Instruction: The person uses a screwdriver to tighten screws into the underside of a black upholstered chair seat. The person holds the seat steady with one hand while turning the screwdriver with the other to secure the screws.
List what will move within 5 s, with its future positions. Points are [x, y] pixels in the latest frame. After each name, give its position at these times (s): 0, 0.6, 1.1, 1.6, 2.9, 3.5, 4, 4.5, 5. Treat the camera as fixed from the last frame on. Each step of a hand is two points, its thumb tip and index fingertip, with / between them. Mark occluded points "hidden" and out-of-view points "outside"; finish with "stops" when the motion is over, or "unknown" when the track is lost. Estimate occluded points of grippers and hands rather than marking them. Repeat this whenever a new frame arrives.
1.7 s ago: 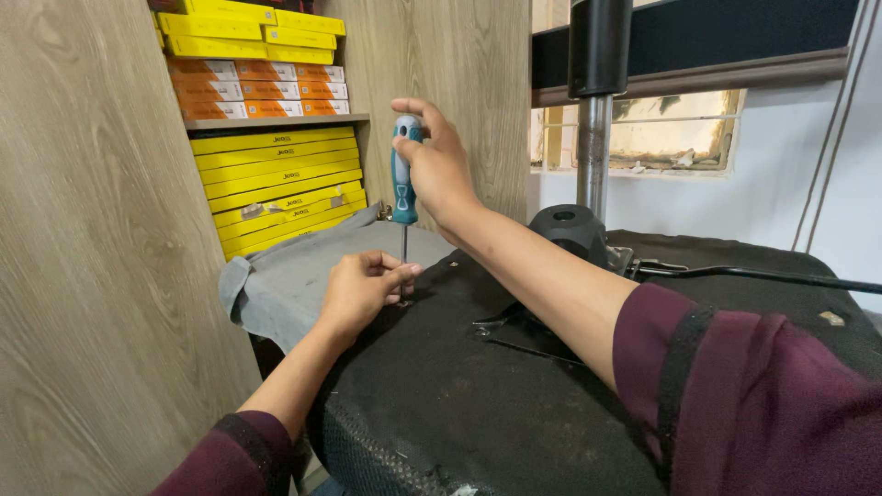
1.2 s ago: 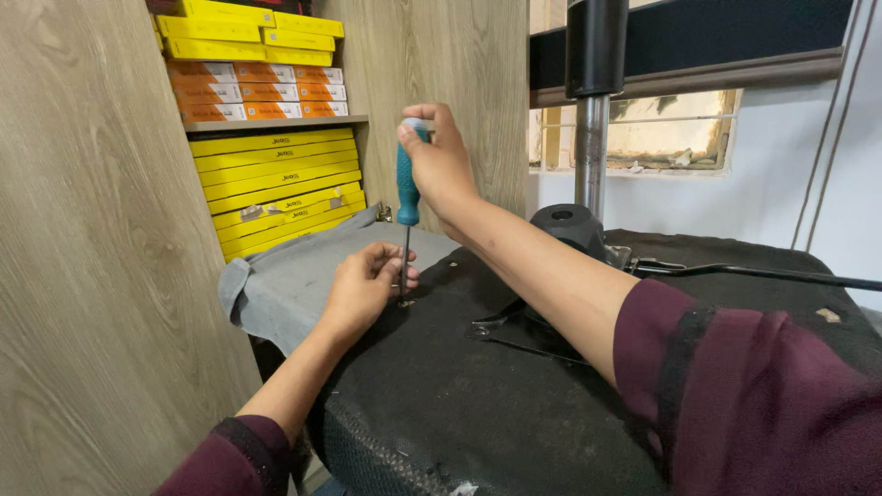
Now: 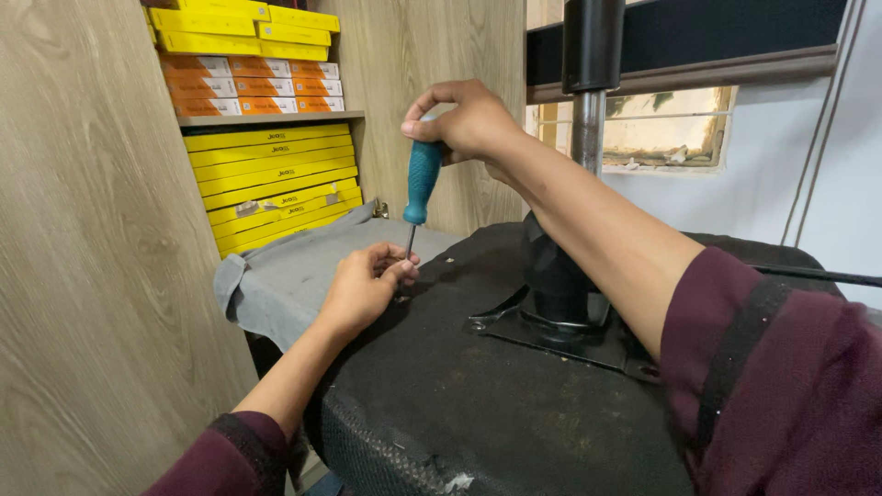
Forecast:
left hand: [407, 263]/[411, 262] [407, 269]/[411, 264] [411, 273]/[400, 277] [406, 263]/[403, 269] [406, 265]/[417, 265] [409, 266]/[418, 264] [412, 266]/[417, 266] [410, 260]/[423, 260] [409, 261]/[415, 263]
right hand: [409, 128]/[415, 124] [416, 126]/[417, 108] [398, 131]/[394, 112] [390, 148]/[394, 115] [411, 124]/[400, 107] [400, 130]/[403, 114] [408, 126]/[397, 110] [413, 120]/[402, 105] [410, 131]/[403, 108]

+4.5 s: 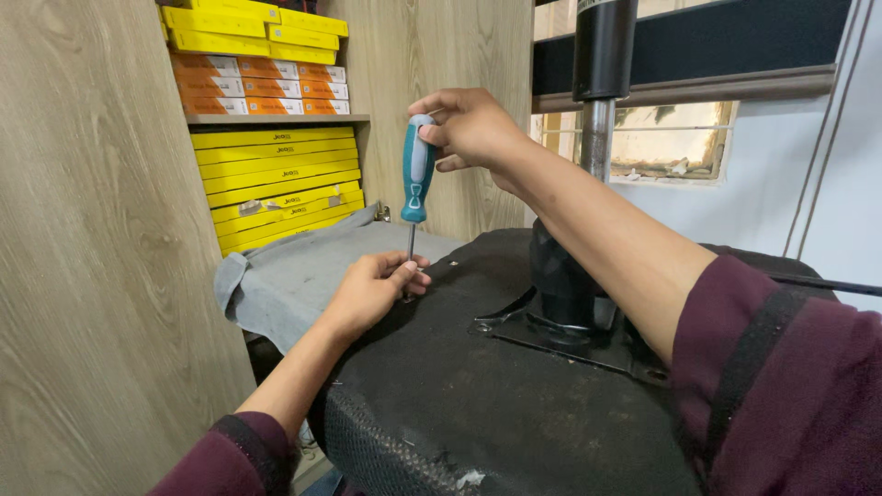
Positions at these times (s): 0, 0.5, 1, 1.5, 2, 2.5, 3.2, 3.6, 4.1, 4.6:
left hand: [413, 266]/[425, 266] [411, 267]/[417, 269] [412, 260]/[414, 264] [414, 264]/[413, 264] [416, 269]/[414, 272] [410, 276]/[417, 269] [412, 280]/[417, 273] [415, 264]/[423, 264] [415, 274]/[405, 279] [413, 275]/[408, 278]
right hand: [422, 128]/[410, 113] [418, 139]/[411, 116] [412, 145]/[416, 121] [416, 142]/[419, 120] [402, 146]/[416, 125] [430, 142]/[418, 116] [424, 134]/[426, 124] [420, 132]/[428, 121] [422, 131]/[422, 121] [425, 132]/[414, 118]

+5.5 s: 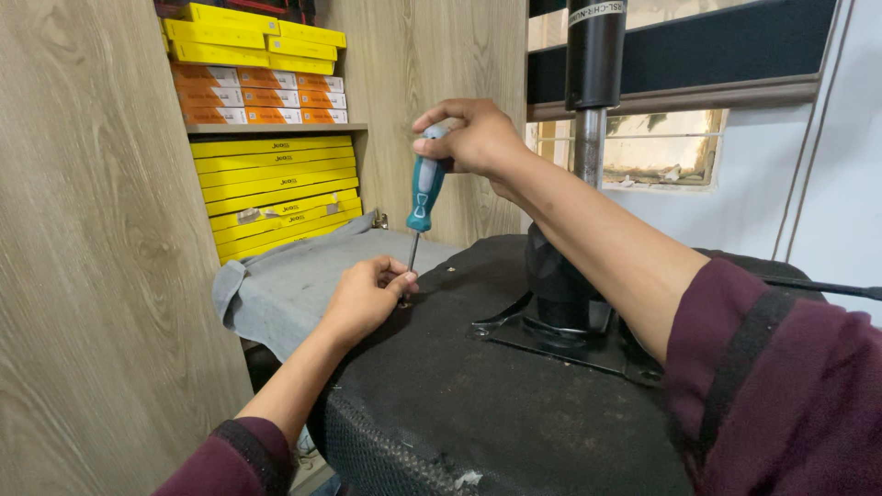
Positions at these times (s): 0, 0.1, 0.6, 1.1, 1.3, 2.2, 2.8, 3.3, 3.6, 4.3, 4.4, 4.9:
right hand: [422, 148]/[423, 133] [430, 145]/[429, 123] [433, 143]/[425, 119] [425, 142]/[413, 123] [421, 148]/[420, 131] [417, 156]/[416, 135] [425, 148]/[419, 129] [409, 147]/[404, 135] [425, 142]/[415, 123] [416, 147]/[414, 129] [422, 147]/[418, 133] [425, 145]/[421, 127]

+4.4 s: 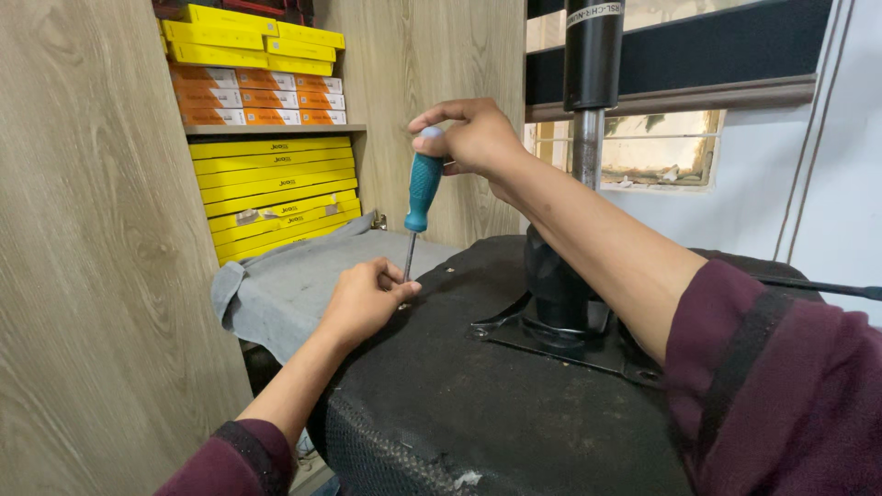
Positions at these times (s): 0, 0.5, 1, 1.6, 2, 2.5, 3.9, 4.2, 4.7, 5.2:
left hand: [412, 288]/[398, 285] [412, 280]/[399, 282] [411, 274]/[402, 273] [410, 277]/[401, 275] [413, 281]/[401, 279] [406, 277]/[411, 271] [408, 276]/[401, 277] [409, 281]/[392, 284] [409, 279]/[397, 283] [410, 274]/[398, 279]
right hand: [422, 146]/[417, 132] [425, 144]/[420, 127] [429, 140]/[415, 119] [416, 147]/[421, 130] [415, 149]/[414, 128] [417, 151]/[420, 131] [426, 147]/[405, 128] [404, 142]/[399, 134] [412, 137]/[405, 126] [420, 142]/[422, 121]

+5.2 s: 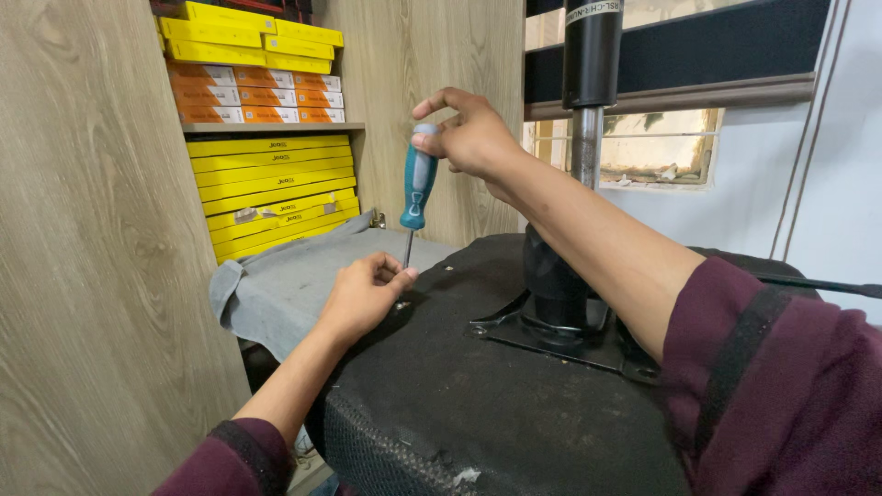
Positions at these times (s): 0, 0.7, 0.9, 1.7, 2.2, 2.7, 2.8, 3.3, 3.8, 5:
teal and grey screwdriver: [415, 207] [414, 206] [417, 207] [385, 209] [415, 206] stops
left hand: [410, 274]/[398, 279] [409, 278]/[400, 278] [410, 282]/[394, 280] [413, 281]/[390, 286] [412, 280]/[411, 273] [411, 279]/[416, 274] [409, 278]/[418, 278] [409, 282]/[403, 282] stops
right hand: [420, 142]/[423, 121] [419, 134]/[415, 126] [419, 140]/[413, 128] [391, 149]/[403, 129] [428, 141]/[418, 121] [424, 141]/[420, 116] [418, 150]/[412, 126] [420, 140]/[422, 132] [422, 143]/[422, 128] [420, 148]/[422, 134]

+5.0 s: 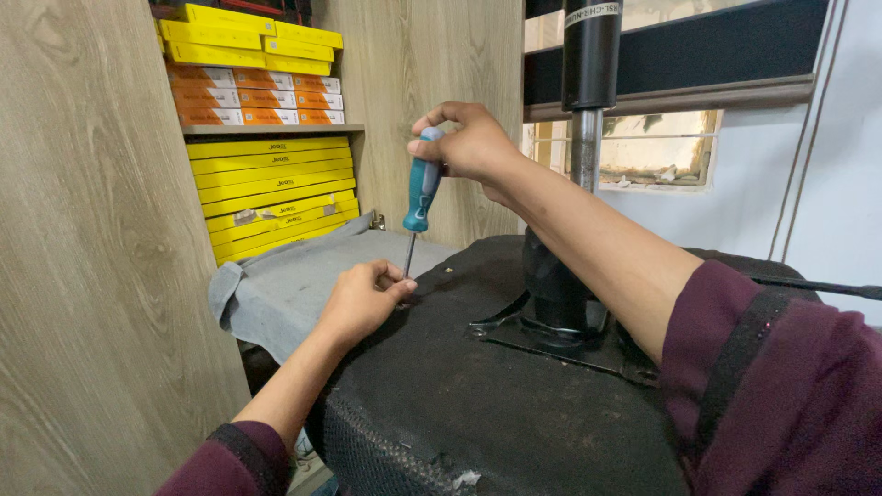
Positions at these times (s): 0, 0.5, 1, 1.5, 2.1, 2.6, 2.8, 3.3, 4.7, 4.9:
left hand: [409, 285]/[399, 284] [410, 286]/[403, 285] [409, 283]/[397, 282] [408, 275]/[408, 269] [407, 281]/[401, 278] [402, 300]/[410, 284] stops
right hand: [418, 149]/[420, 135] [413, 145]/[418, 135] [416, 138]/[419, 126] [423, 141]/[417, 124] [414, 141]/[414, 124] [412, 145]/[415, 129] [426, 135]/[411, 120] [418, 139]/[404, 120] [414, 140]/[406, 124] [415, 142]/[414, 128]

